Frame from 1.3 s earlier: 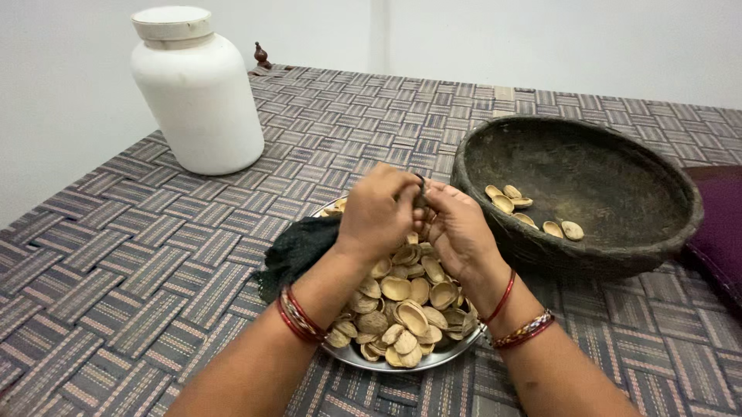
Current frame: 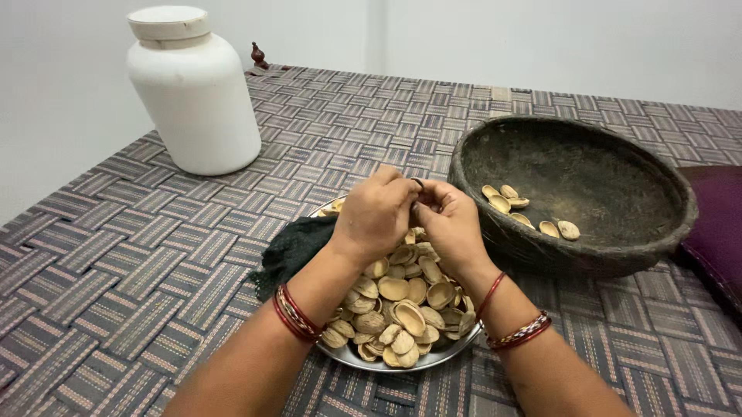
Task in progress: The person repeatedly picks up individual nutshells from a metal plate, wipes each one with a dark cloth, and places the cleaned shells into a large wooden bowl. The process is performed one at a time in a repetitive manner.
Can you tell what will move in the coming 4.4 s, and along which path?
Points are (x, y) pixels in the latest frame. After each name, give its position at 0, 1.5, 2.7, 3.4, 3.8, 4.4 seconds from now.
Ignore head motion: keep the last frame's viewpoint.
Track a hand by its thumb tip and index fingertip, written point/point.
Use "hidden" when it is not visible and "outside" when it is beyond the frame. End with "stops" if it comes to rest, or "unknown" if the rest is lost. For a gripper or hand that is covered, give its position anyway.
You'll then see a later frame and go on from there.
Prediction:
dark cloth: (296, 248) (354, 216) (298, 240) (296, 240) (355, 243) (293, 243)
tan nutshell half: hidden hidden (417, 213) (419, 206) (405, 196) (402, 194)
left hand: (409, 197)/(412, 193) (368, 165)/(369, 152) (415, 216)/(401, 212) (408, 197)/(406, 189) (398, 186)/(399, 175) (394, 179)/(397, 173)
right hand: (411, 204)/(406, 186) (403, 222)/(407, 230) (417, 189)/(427, 215) (424, 181)/(416, 193) (411, 204)/(398, 182) (409, 202)/(402, 183)

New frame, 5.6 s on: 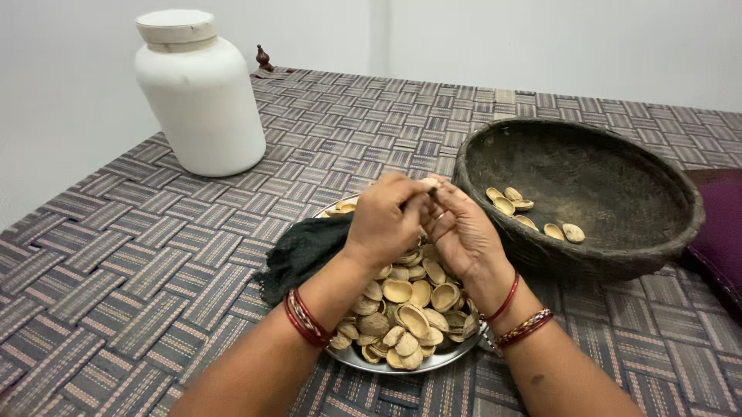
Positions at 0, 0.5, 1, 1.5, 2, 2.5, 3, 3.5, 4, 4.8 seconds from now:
dark cloth: (301, 249) (300, 249) (359, 243) (299, 241) (298, 243) (298, 239) (360, 251) (356, 255) (368, 248) (362, 232)
tan nutshell half: (429, 185) (422, 195) (416, 203) (414, 194) (409, 194) (413, 192) (419, 191) (418, 194) (418, 201) hidden
left hand: (420, 197)/(426, 187) (414, 192)/(417, 186) (394, 185)/(395, 178) (407, 189)/(405, 187) (401, 189)/(398, 184) (406, 194)/(402, 191) (413, 197)/(413, 197) (414, 198)/(414, 198) (408, 212)/(413, 214) (390, 183)/(394, 183)
right hand: (439, 186)/(432, 175) (424, 194)/(417, 177) (412, 213)/(411, 190) (414, 205)/(414, 182) (409, 207)/(406, 186) (416, 204)/(411, 184) (421, 201)/(415, 181) (420, 205)/(414, 186) (427, 208)/(416, 187) (408, 237)/(421, 233)

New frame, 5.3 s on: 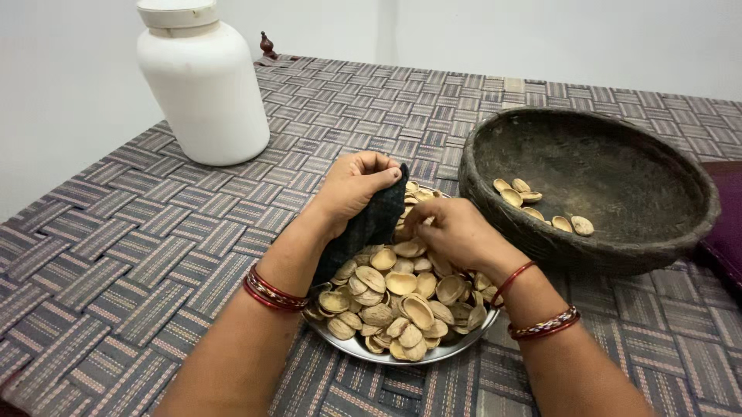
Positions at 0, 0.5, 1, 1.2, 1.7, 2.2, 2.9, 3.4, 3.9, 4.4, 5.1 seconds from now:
dark cloth: (365, 224) (363, 245) (364, 242) (302, 234) (305, 236) (303, 238) (300, 239) (360, 242) (309, 240) (305, 240) (306, 234)
tan nutshell half: hidden (421, 185) (420, 190) (421, 184) (429, 180) (419, 187) (419, 195) (427, 193) (431, 188) (436, 183) (411, 193)
left hand: (397, 173)/(401, 173) (413, 186)/(411, 181) (411, 198)/(415, 197) (410, 194)/(410, 191) (424, 192)/(424, 188) (413, 186)/(408, 183) (409, 193)/(402, 197) (407, 176)/(405, 173) (424, 194)/(426, 191) (422, 183)/(423, 179) (402, 173)/(401, 169)
right hand: (414, 230)/(406, 227) (427, 195)/(425, 177) (426, 195)/(415, 179) (428, 190)/(412, 179) (435, 183)/(423, 175) (424, 188)/(413, 188) (423, 192)/(408, 190) (440, 182)/(441, 189) (435, 182)/(434, 188) (437, 181)/(436, 171) (414, 207)/(425, 185)

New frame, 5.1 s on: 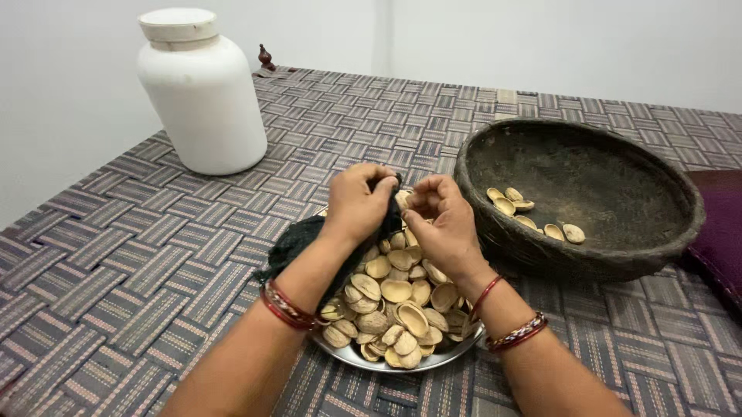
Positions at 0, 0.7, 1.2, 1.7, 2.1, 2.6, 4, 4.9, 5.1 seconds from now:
dark cloth: (301, 241) (298, 248) (299, 250) (300, 246) (304, 242) (361, 246) (297, 244) (300, 247) (301, 248)
tan nutshell half: (405, 200) hidden hidden hidden hidden (415, 189) (399, 205) (418, 198) (424, 187)
left hand: (396, 180)/(394, 177) (411, 203)/(413, 199) (407, 197)/(414, 193) (401, 183)/(403, 180) (400, 181)/(401, 177) (396, 180)/(396, 178) (394, 197)/(391, 189) (410, 197)/(409, 193) (412, 201)/(410, 206)
right hand: (409, 214)/(419, 192) (430, 192)/(424, 183) (431, 193)/(427, 185) (420, 200)/(416, 188) (416, 203)/(409, 195) (424, 195)/(419, 186) (405, 218)/(398, 194) (427, 197)/(417, 187) (428, 196)/(421, 184)

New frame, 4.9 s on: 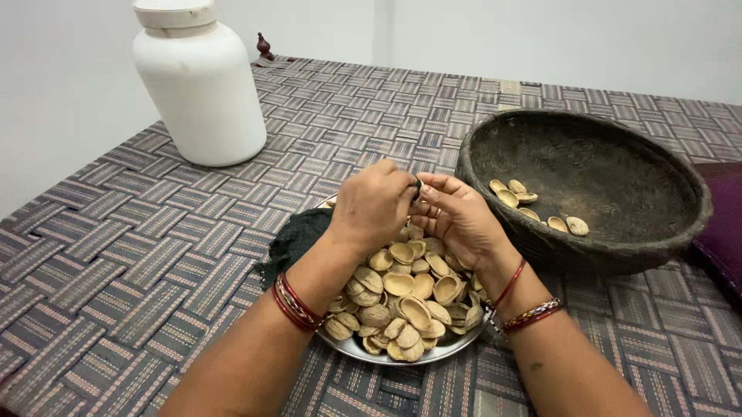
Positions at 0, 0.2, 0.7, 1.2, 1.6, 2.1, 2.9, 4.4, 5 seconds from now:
dark cloth: (299, 237) (300, 238) (348, 239) (362, 245) (359, 244) (301, 236) (351, 228) (300, 238) (301, 233)
left hand: (412, 188)/(410, 184) (413, 192)/(410, 197) (399, 200)/(398, 212) (418, 187)/(421, 188) (411, 194)/(397, 198) (411, 194)/(398, 191) (383, 166)/(376, 150) (423, 194)/(416, 192) (407, 172)/(403, 170)
right hand: (429, 188)/(419, 178) (429, 187)/(422, 175) (423, 192)/(412, 176) (430, 184)/(418, 178) (423, 191)/(413, 184) (414, 195)/(406, 194) (433, 188)/(424, 178) (434, 180)/(419, 184) (423, 181)/(409, 188)

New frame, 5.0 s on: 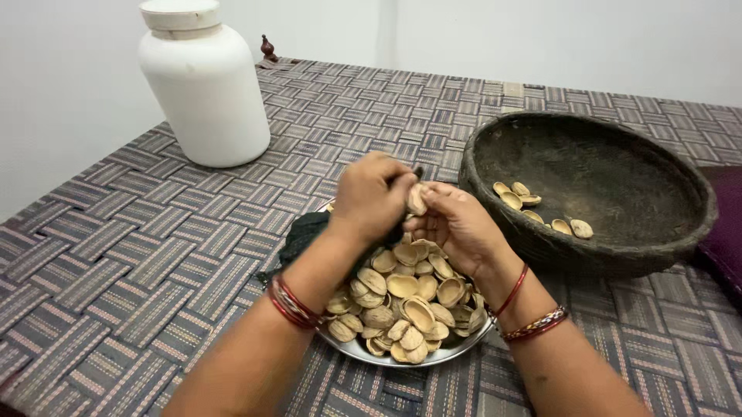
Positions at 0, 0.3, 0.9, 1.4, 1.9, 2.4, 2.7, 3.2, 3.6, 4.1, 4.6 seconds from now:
dark cloth: (305, 236) (350, 255) (360, 245) (307, 238) (384, 238) (308, 239) (314, 247) (348, 260) (344, 253) (347, 237) (342, 215)
tan nutshell half: (417, 199) (421, 194) (419, 198) (422, 185) (435, 172) (432, 185) (428, 181) (418, 192) (430, 196) (502, 146) (565, 211)
left hand: (412, 177)/(407, 174) (412, 182)/(413, 176) (408, 185)/(407, 182) (412, 185)/(406, 184) (426, 188)/(440, 186) (428, 200)/(432, 197) (424, 189)/(426, 187) (411, 206)/(408, 207) (371, 172)/(366, 183) (381, 180)/(384, 158) (349, 135)/(353, 133)
right hand: (427, 185)/(413, 192) (422, 201)/(414, 178) (424, 200)/(416, 187) (429, 191)/(417, 178) (453, 170)/(428, 177) (446, 177)/(432, 187) (441, 177)/(439, 185) (427, 187)/(420, 195) (440, 181)/(433, 191) (504, 149)/(505, 152) (438, 227)/(443, 224)

